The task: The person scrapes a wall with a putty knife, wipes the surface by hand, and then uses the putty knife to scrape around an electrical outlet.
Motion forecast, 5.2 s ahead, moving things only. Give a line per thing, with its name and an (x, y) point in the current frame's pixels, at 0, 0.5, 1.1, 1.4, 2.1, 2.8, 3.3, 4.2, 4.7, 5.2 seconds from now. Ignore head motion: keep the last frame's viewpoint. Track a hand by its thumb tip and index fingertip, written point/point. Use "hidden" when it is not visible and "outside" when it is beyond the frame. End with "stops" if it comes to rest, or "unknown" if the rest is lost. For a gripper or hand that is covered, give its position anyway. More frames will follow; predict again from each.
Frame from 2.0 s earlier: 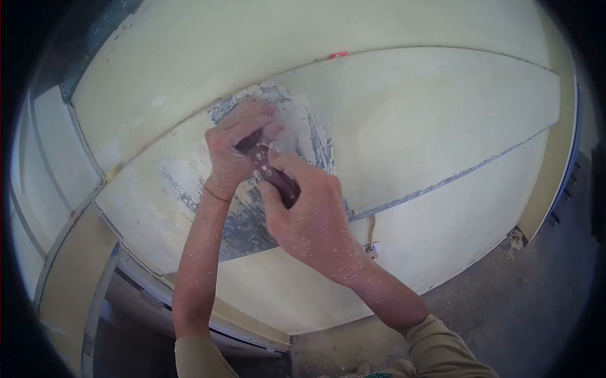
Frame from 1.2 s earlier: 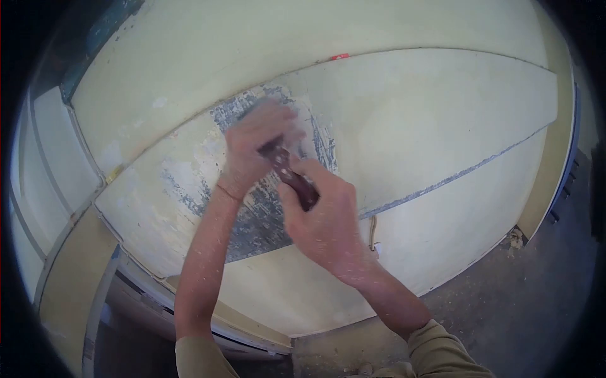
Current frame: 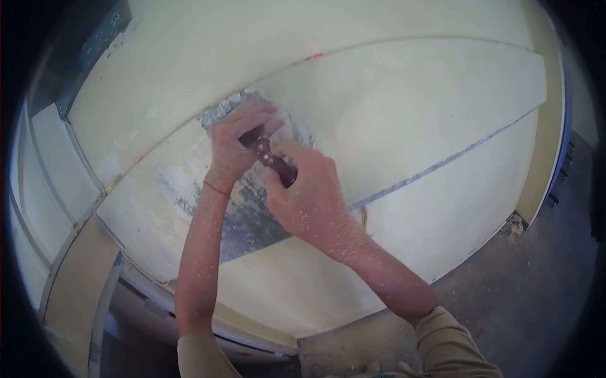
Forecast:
putty knife with dark red handle: (261, 147) (258, 153) (252, 145) (259, 149) hidden hidden hidden (377, 261) (306, 241) (308, 195)
left hand: (271, 114)/(269, 107) (272, 125)/(266, 116) (270, 120)/(264, 111) (265, 123)/(260, 108) outside (375, 325)/(349, 310) (328, 149)/(287, 122) (329, 243)/(320, 223) (316, 274)/(308, 255) (312, 205)/(319, 216)
right hand: (271, 165)/(276, 163) (271, 175)/(274, 167) (263, 167)/(268, 158) (274, 172)/(278, 162) outside unknown

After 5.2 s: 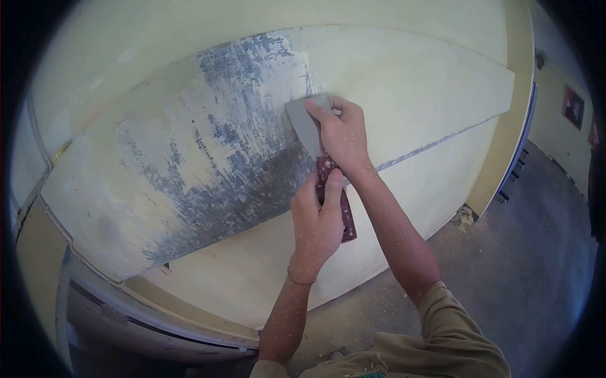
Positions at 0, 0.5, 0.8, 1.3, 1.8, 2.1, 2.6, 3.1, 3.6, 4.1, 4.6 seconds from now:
putty knife with dark red handle: (324, 161) (320, 154) (311, 163) (306, 151) (310, 150) (312, 147) (318, 149) (305, 133) (300, 121) (315, 255) (330, 317)
left hand: (335, 171)/(334, 185) (332, 157)/(333, 173) (323, 165)/(327, 175) (318, 156)/(329, 165) (321, 151)/(332, 163) (322, 147)/(331, 158) (327, 148)/(338, 162) (314, 136)/(327, 146) (310, 130)/(326, 144) (317, 267)/(322, 278) (328, 331)/(330, 327)
right hand: (309, 103)/(308, 112) (299, 95)/(309, 109) (289, 101)/(300, 114) (285, 89)/(298, 107) (286, 87)/(301, 104) (285, 83)/(303, 102) (289, 85)/(308, 104) (278, 72)/(295, 90) (275, 69)/(292, 88) (306, 222)/(321, 227) (332, 312)/(330, 318)

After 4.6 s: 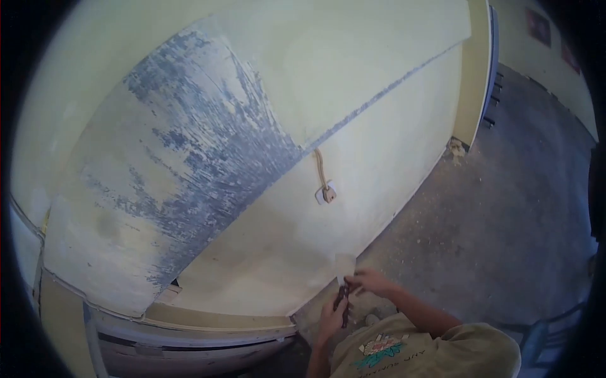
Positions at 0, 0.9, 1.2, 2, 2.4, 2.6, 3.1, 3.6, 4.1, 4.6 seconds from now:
putty knife with dark red handle: (345, 285) (324, 210) (316, 199) (323, 186) (324, 179) (324, 174) (333, 176) (326, 172) (332, 152) (351, 174)
left hand: (346, 300)/(348, 296) (335, 238)/(329, 229) (324, 234)/(319, 222) (329, 196)/(336, 202) (330, 194)/(338, 201) (332, 187)/(341, 196) (342, 182)/(353, 192) (333, 182)/(345, 191) (343, 157)/(352, 161) (357, 182)/(359, 182)
right hand: (344, 280)/(345, 286) (323, 175)/(316, 179) (319, 163)/(310, 169) (318, 154)/(314, 164) (318, 151)/(312, 158) (318, 143)/(312, 151) (325, 146)/(320, 152) (317, 143)/(314, 150) (327, 131)/(325, 137) (368, 197)/(359, 171)

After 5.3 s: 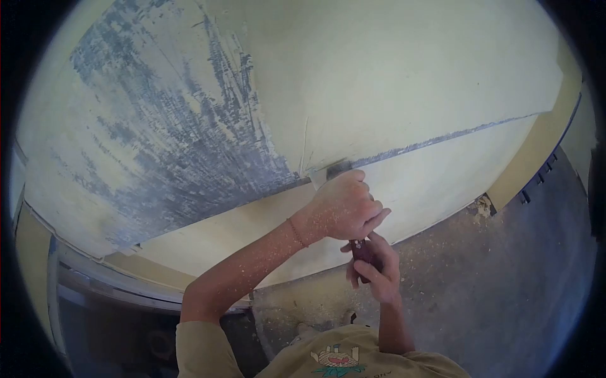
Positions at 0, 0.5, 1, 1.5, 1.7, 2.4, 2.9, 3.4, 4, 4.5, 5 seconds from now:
putty knife with dark red handle: (348, 219) (348, 203) (358, 212) (353, 215) (349, 218) (304, 139) (345, 213) (339, 212) (344, 212) (305, 148) (313, 229)
left hand: (381, 214)/(356, 219) (367, 203)/(352, 206) (381, 213)/(369, 215) (368, 217)/(356, 218) (366, 217)/(355, 218) (321, 133)/(311, 133) (362, 215)/(351, 216) (356, 211)/(347, 211) (358, 211)/(349, 211) (325, 140)/(313, 134) (332, 224)/(325, 223)
right hand: (359, 254)/(359, 233) (361, 241)/(361, 226) (375, 251)/(374, 235) (364, 257)/(367, 238) (363, 253)/(364, 241) (331, 193)/(335, 170) (360, 249)/(361, 241) (356, 245)/(353, 237) (359, 244)/(357, 236) (326, 199)/(329, 181) (333, 256)/(331, 248)

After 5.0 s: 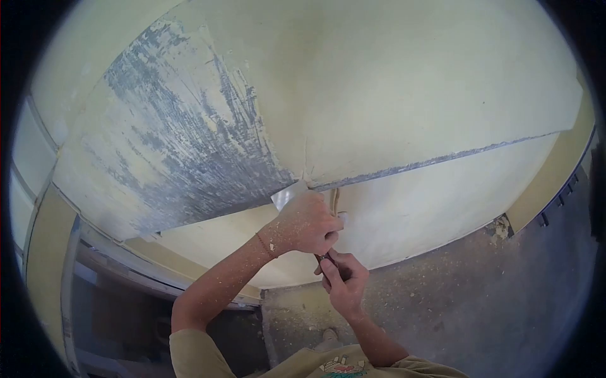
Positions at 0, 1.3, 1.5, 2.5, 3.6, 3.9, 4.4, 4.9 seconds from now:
putty knife with dark red handle: (311, 234) (314, 235) (311, 232) (295, 230) (283, 223) (264, 180) (287, 220) (259, 160)
left hand: (328, 232)/(321, 231) (290, 227)/(287, 231) (301, 207)/(311, 219) (287, 198)/(293, 210) (275, 184)/(284, 208) (252, 134)/(259, 166) (279, 184)/(287, 209) (246, 118)/(260, 158)
right hand: (326, 261)/(325, 254) (326, 256)/(326, 245) (322, 256)/(324, 247) (301, 258)/(299, 246) (290, 252)/(287, 233) (272, 219)/(268, 196) (294, 251)/(290, 234) (271, 204)/(267, 182)

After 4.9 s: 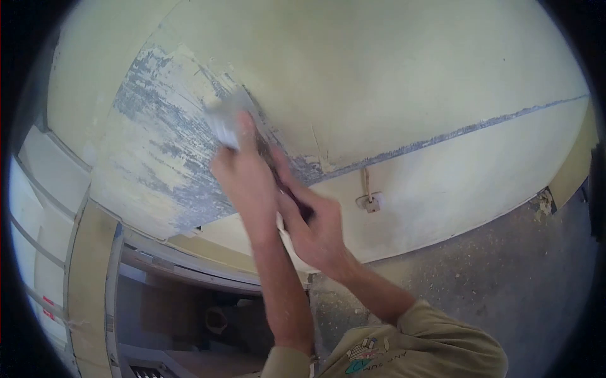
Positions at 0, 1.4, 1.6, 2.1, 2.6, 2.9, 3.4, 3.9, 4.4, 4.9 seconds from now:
putty knife with dark red handle: (263, 153) (278, 175) (312, 206) (286, 177) (315, 208) (320, 209) (242, 144) (313, 213) (259, 158) (252, 174)
left hand: (242, 116)/(264, 151) (256, 131)/(278, 163) (295, 171)/(308, 194) (263, 139)/(280, 170) (299, 174)/(312, 197) (303, 181)/(315, 198) (219, 111)/(247, 137) (299, 176)/(312, 203) (236, 116)/(259, 149) (229, 140)/(254, 157)
right hand: (282, 195)/(277, 173) (293, 209)/(288, 190) (322, 234)/(320, 216) (299, 212)/(299, 189) (322, 236)/(324, 233) (332, 237)/(332, 230) (272, 187)/(272, 182) (320, 241)/(320, 241) (279, 197)/(282, 191) (275, 218)/(278, 203)

